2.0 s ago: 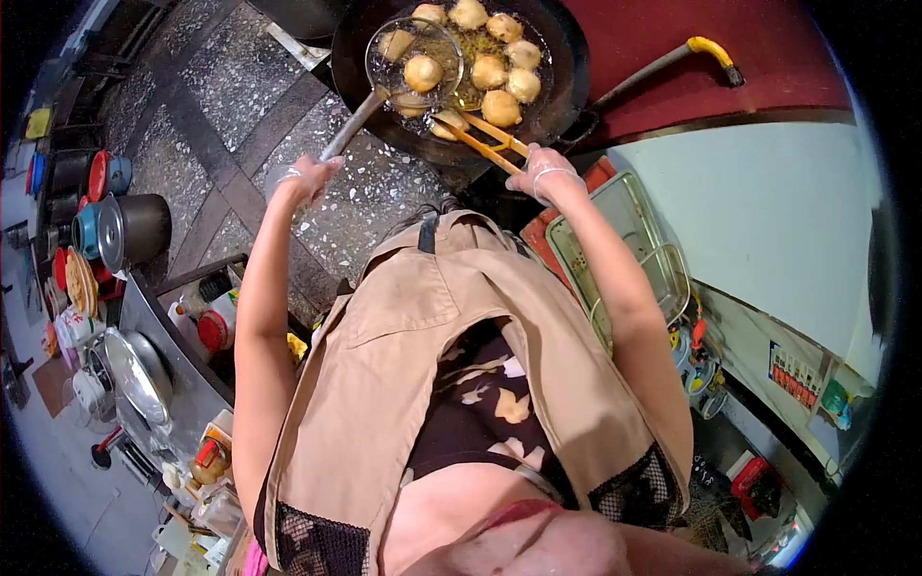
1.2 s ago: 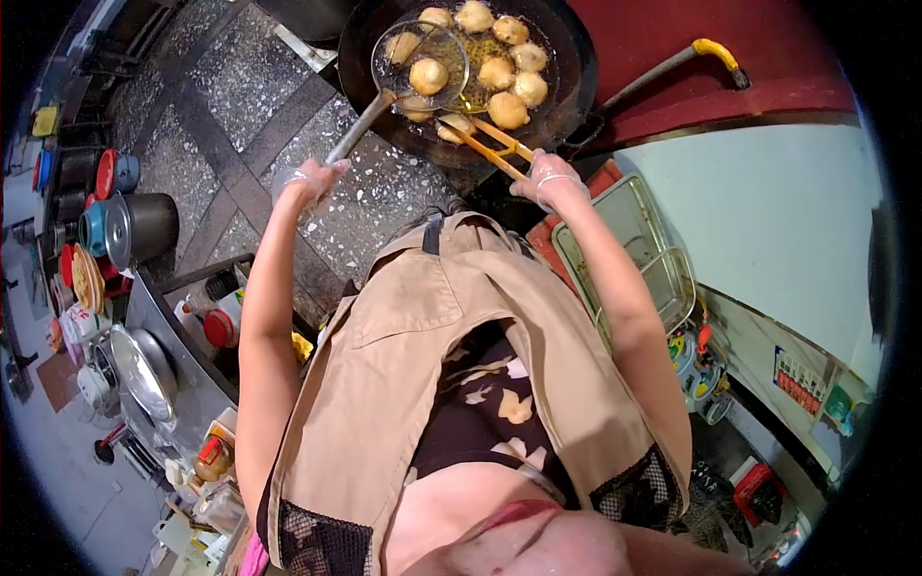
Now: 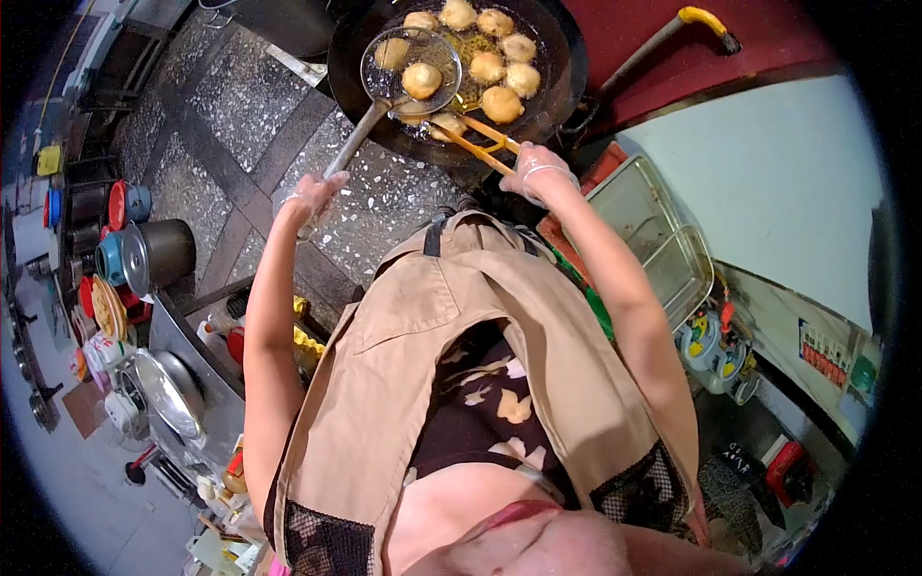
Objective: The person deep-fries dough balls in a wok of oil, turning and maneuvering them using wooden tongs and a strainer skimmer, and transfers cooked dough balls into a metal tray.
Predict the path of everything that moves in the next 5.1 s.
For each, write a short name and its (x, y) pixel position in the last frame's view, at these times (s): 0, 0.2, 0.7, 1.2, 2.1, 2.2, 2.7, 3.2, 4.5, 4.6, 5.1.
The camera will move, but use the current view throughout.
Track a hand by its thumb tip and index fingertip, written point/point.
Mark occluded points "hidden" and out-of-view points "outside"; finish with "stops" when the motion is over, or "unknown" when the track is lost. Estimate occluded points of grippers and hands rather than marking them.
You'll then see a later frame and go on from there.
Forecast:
wooden tongs: (483, 144) (479, 144) (458, 146) (473, 159) (480, 162) (479, 159) (495, 140) (530, 129) (528, 136) (525, 138) (526, 131)
fried dough ball: (501, 104) (501, 104) (501, 104) (501, 104) (501, 104) (501, 104) (501, 104) (501, 104) (501, 96) (499, 97) (478, 105)
left hand: (346, 174)/(329, 198) (343, 175)/(324, 198) (342, 169)/(326, 191) (337, 171)/(318, 193) (321, 176)/(304, 194) (324, 176)/(305, 196) (325, 176)/(309, 197) (322, 175)/(307, 197) (319, 175)/(308, 190) (317, 174)/(306, 187) (314, 168)/(303, 181)
right hand: (512, 183)/(528, 161) (510, 185)/(521, 167) (488, 179)/(493, 169) (498, 198)/(511, 181) (499, 213)/(526, 191) (501, 212)/(533, 191) (496, 174)/(496, 187) (525, 163)/(523, 175) (538, 184)/(575, 168) (530, 186)/(573, 162) (535, 173)/(574, 152)

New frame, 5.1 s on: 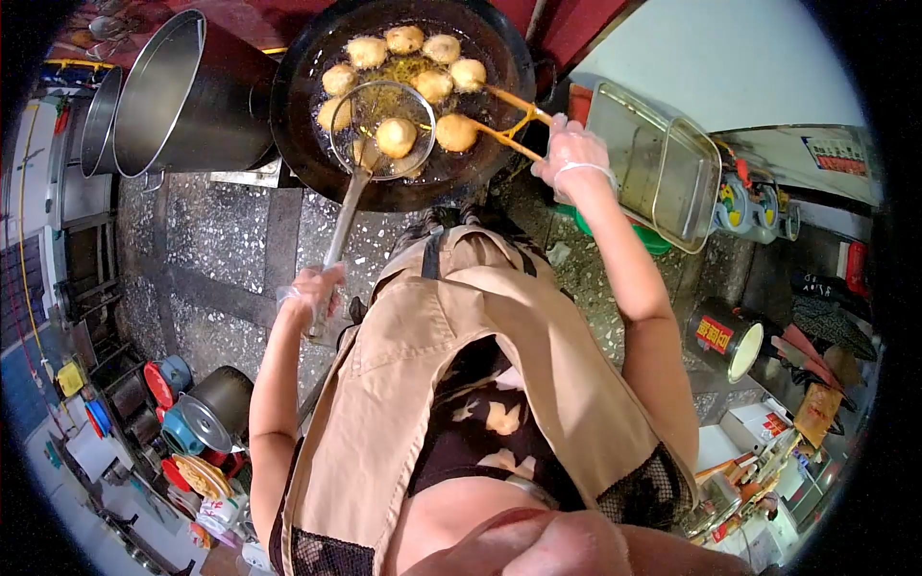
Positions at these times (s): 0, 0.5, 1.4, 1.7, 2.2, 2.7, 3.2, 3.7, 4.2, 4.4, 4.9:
wooden tongs: (514, 128) (504, 100) (496, 82) (497, 81) (498, 84) (498, 84) (522, 147) (498, 120) (509, 119) (492, 127) (475, 172)
fried dough ball: (457, 132) (457, 132) (457, 132) (457, 132) (457, 132) (457, 132) (459, 120) (412, 76) stops
fried dough ball: (467, 75) (464, 75) (465, 67) (465, 66) (465, 66) (467, 66) (449, 62) stops
fried dough ball: (432, 85) (432, 85) (413, 66) (392, 66) stops
right hand: (545, 163)/(565, 124) (540, 119)/(546, 104) (533, 94)/(529, 72) (535, 93)/(532, 71) (539, 95)/(533, 71) (539, 95)/(532, 70) (571, 168)/(566, 129) (535, 140)/(543, 106) (525, 172)/(550, 146) (508, 177)/(515, 161) (484, 183)/(484, 201)

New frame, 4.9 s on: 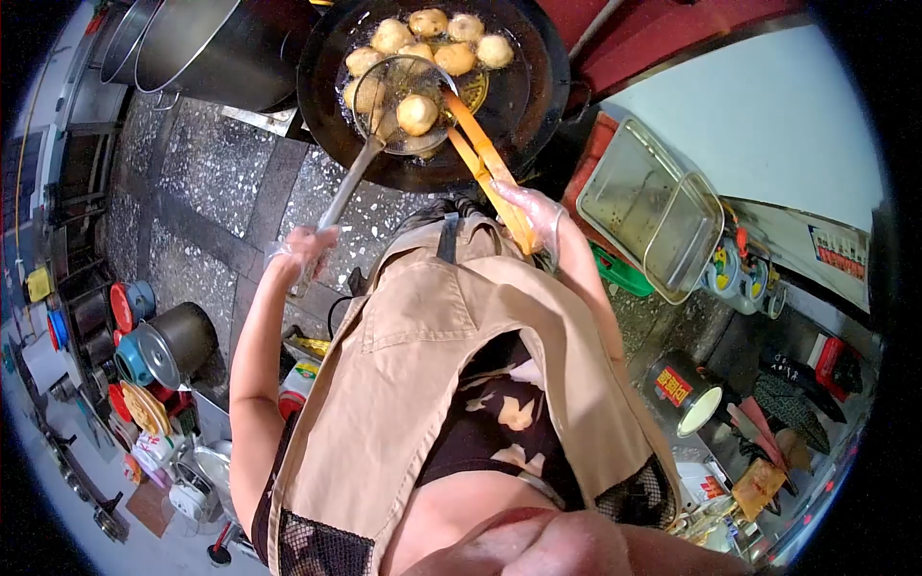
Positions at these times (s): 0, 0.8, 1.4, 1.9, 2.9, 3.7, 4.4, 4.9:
wooden tongs: (487, 170) (482, 164) (490, 146) (486, 139) (491, 143) (496, 144) (502, 80) (509, 90)
right hand: (493, 183)/(487, 201) (492, 185)/(482, 198) (498, 181)/(495, 192) (496, 173)/(493, 185) (502, 178)/(497, 189) (505, 180)/(500, 190) (502, 88)/(508, 107) (513, 99)/(513, 118)

